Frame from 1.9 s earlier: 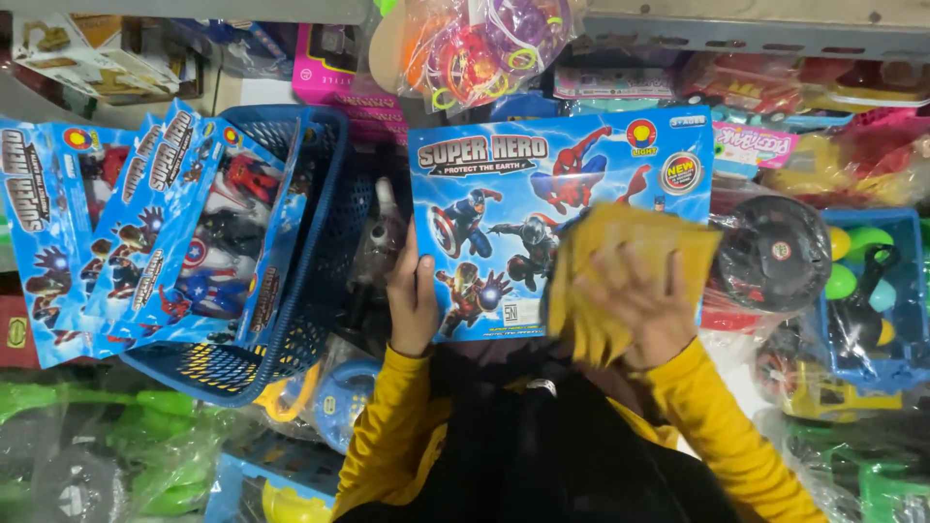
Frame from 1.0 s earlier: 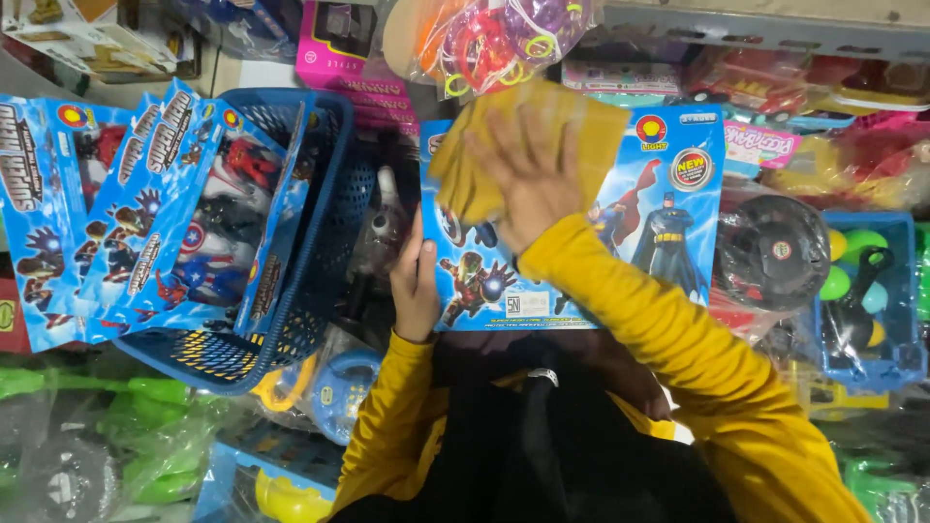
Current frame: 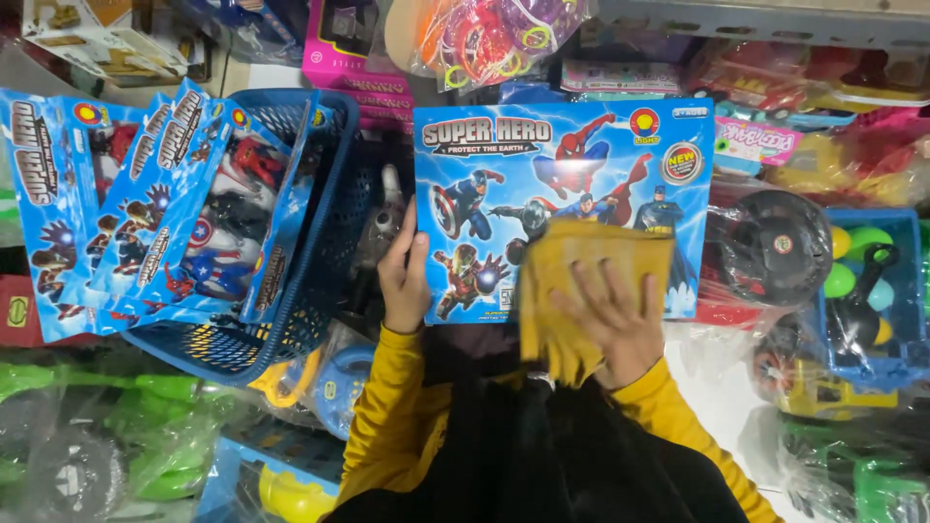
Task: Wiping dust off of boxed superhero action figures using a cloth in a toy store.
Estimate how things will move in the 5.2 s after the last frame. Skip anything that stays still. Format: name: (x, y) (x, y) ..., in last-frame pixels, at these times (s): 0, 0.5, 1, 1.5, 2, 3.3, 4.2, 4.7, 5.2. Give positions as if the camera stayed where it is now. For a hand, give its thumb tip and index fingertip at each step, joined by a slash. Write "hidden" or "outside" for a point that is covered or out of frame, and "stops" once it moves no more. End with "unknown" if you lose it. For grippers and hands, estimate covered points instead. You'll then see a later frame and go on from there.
yellow cloth: (593, 288) (508, 238) (490, 165) (590, 260) (825, 274) (595, 222) (680, 184) (580, 198) (481, 165)
blue superhero figure box: (561, 212) (554, 204) (551, 196) (552, 200) (587, 212) (438, 271) (562, 223) (559, 220) (562, 211)
left hand: (420, 235)/(414, 199) (414, 235)/(406, 203) (411, 231)/(404, 202) (412, 233)/(403, 200) (421, 241)/(412, 205) (351, 338)/(363, 261) (435, 224)/(423, 175) stops
right hand: (582, 337)/(557, 290) (513, 292)/(459, 243) (494, 210)/(426, 186) (581, 302)/(543, 267) (785, 307)/(766, 301) (583, 262)/(595, 241) (659, 243)/(658, 179) (557, 252)/(538, 201) (494, 221)/(441, 176)

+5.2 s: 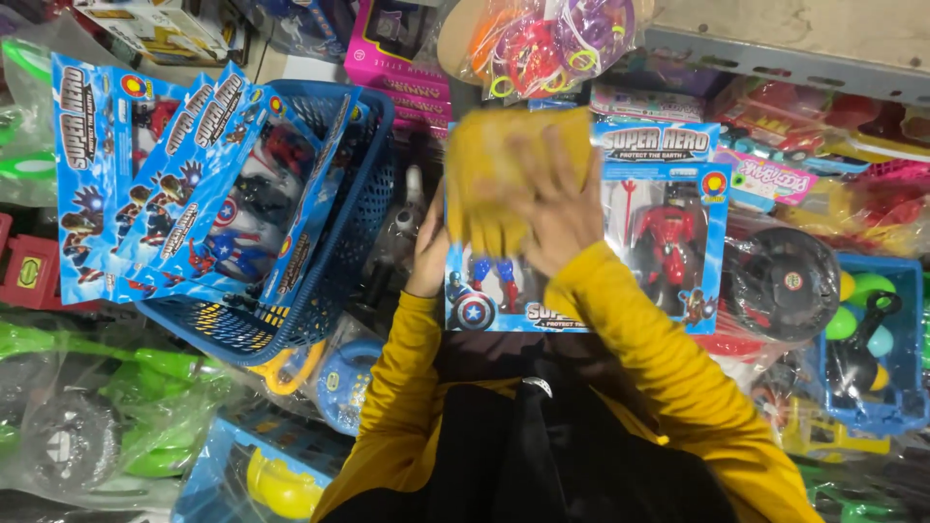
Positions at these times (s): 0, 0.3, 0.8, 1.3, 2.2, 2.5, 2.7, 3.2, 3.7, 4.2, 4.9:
yellow cloth: (516, 174) (492, 177) (567, 242) (621, 319) (514, 323) (486, 314) (522, 250) (515, 223) (625, 145) (629, 239) (664, 308)
blue superhero figure box: (584, 228) (579, 227) (585, 232) (584, 238) (580, 226) (576, 221) (582, 205) (581, 229) (583, 227) (582, 231) (593, 229)
left hand: (455, 221)/(448, 182) (405, 224)/(446, 193) (452, 213)/(448, 171) (456, 223)/(451, 178) (449, 219)/(444, 169) (442, 214)/(442, 169) (448, 213)/(441, 168) (449, 223)/(447, 172) (456, 240)/(447, 176) (455, 225)/(451, 169) (461, 215)/(455, 173)
right hand: (521, 231)/(476, 180) (495, 236)/(446, 192) (554, 297)/(540, 246) (630, 362)/(599, 321) (529, 366)/(486, 341) (504, 340)/(451, 327) (508, 302)/(481, 249) (518, 277)/(460, 238) (581, 205)/(550, 143) (610, 299)/(585, 238) (617, 351)/(614, 306)

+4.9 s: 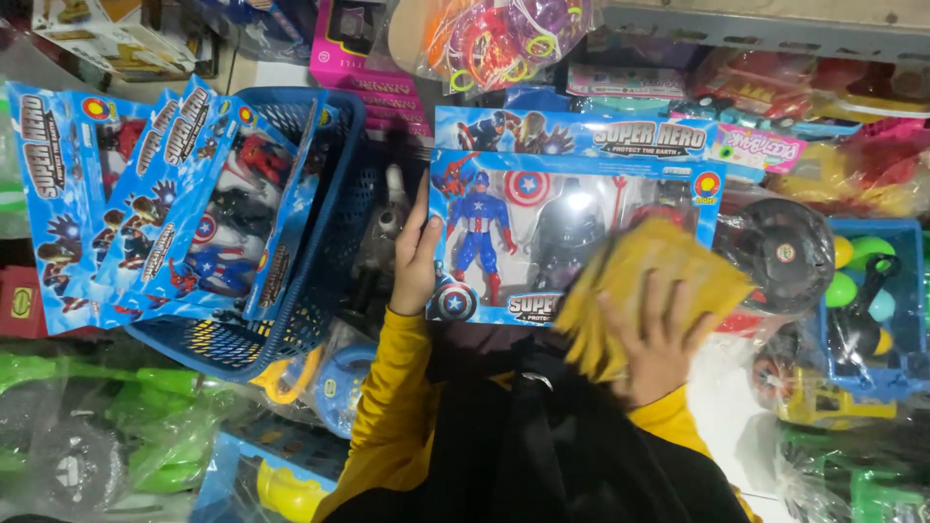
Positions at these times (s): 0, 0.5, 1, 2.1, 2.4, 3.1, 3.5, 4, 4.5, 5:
yellow cloth: (651, 295) (626, 235) (572, 152) (482, 255) (511, 291) (510, 296) (637, 288) (657, 164) (665, 144) (608, 280)
left hand: (438, 219)/(428, 176) (438, 225)/(427, 181) (438, 217)/(431, 172) (418, 233)/(433, 210) (454, 234)/(443, 188) (445, 229)/(435, 187) (453, 232)/(440, 185) (455, 238)/(441, 189) (449, 233)/(434, 189) (451, 242)/(437, 198)
right hand: (608, 341)/(600, 297) (613, 287)/(592, 233) (547, 224)/(523, 146) (502, 290)/(448, 244) (514, 333)/(462, 304) (499, 338)/(455, 325) (624, 333)/(579, 299) (607, 200)/(608, 141) (665, 171)/(658, 141) (615, 317)/(596, 271)

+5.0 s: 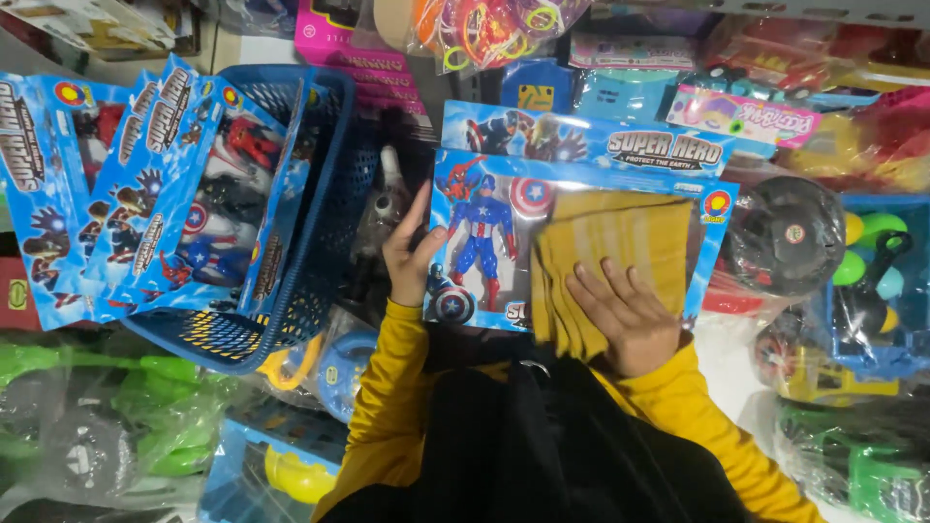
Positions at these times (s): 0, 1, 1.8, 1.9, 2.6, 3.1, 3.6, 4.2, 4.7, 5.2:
yellow cloth: (610, 269) (811, 227) (824, 256) stops
blue superhero figure box: (578, 225) (585, 231) (741, 112) (773, 109) outside outside outside outside outside outside
left hand: (446, 232)/(430, 186) (432, 242)/(415, 199) (556, 278)/(457, 195) (597, 305)/(467, 213) (834, 161)/(825, 39) outside outside outside outside outside
right hand: (617, 306)/(598, 260) (770, 263)/(799, 217) (822, 289)/(892, 214) (793, 289)/(884, 197) (882, 125)/outside (913, 27)/outside outside outside outside outside

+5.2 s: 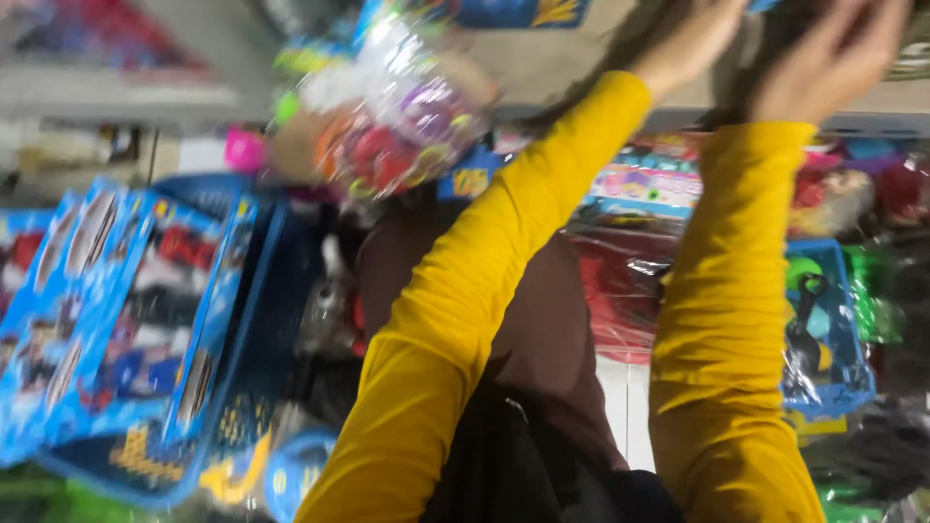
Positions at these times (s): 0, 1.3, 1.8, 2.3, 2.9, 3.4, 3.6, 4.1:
yellow cloth: (755, 312) (755, 312) (755, 312) (755, 312) (755, 312) (755, 312) (748, 301) (792, 309)
blue superhero figure box: (215, 320) (235, 356) (128, 419) (339, 364) (501, 366) (507, 364) (492, 343) (498, 354)
left hand: outside (213, 468)/(165, 446) outside (113, 444)/(97, 396) (346, 368)/(313, 334) (382, 394)/(335, 334) (373, 379)/(339, 332) (383, 375)/(362, 336)
right hand: outside (243, 304)/(235, 268) (248, 328)/(222, 260) (465, 340)/(467, 300) (615, 370)/(638, 334) (645, 325)/(640, 302) (658, 335)/(720, 305) (763, 352)/(775, 329)

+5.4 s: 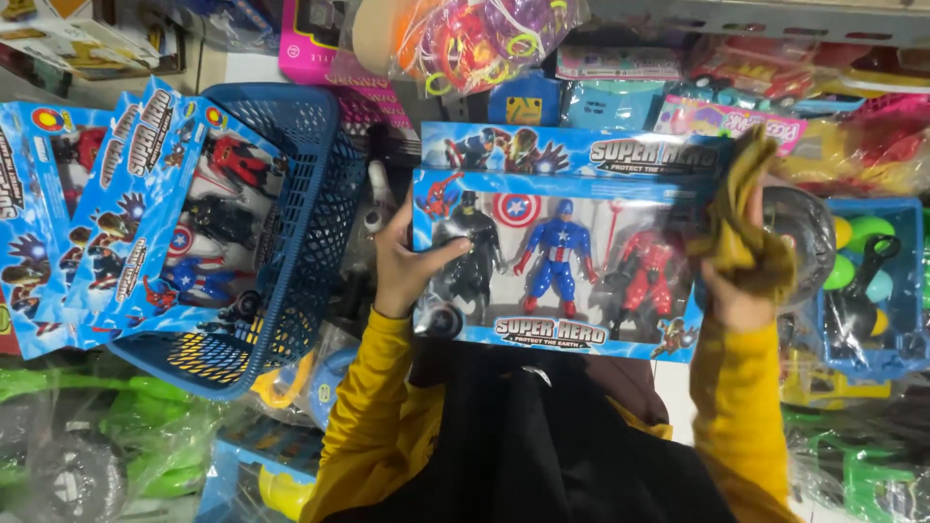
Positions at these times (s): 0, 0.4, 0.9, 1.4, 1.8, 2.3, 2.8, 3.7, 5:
yellow cloth: (747, 218) (732, 238) (720, 243) (736, 261) (718, 295) (711, 265) (720, 218) (708, 219) (692, 283)
left hand: (467, 244)/(445, 190) (469, 248)/(422, 176) (463, 246)/(406, 177) (462, 241)/(409, 169) (462, 240)/(412, 162) (465, 235)/(420, 158) (466, 233)/(423, 152) (462, 231)/(417, 153) (459, 237)/(411, 163)
right hand: (700, 266)/(750, 183) (685, 275)/(738, 202) (699, 250)/(727, 178) (699, 305)/(723, 235) (683, 320)/(709, 268) (679, 257)/(729, 188) (685, 269)/(715, 199) (675, 270)/(708, 209) (668, 319)/(699, 264)

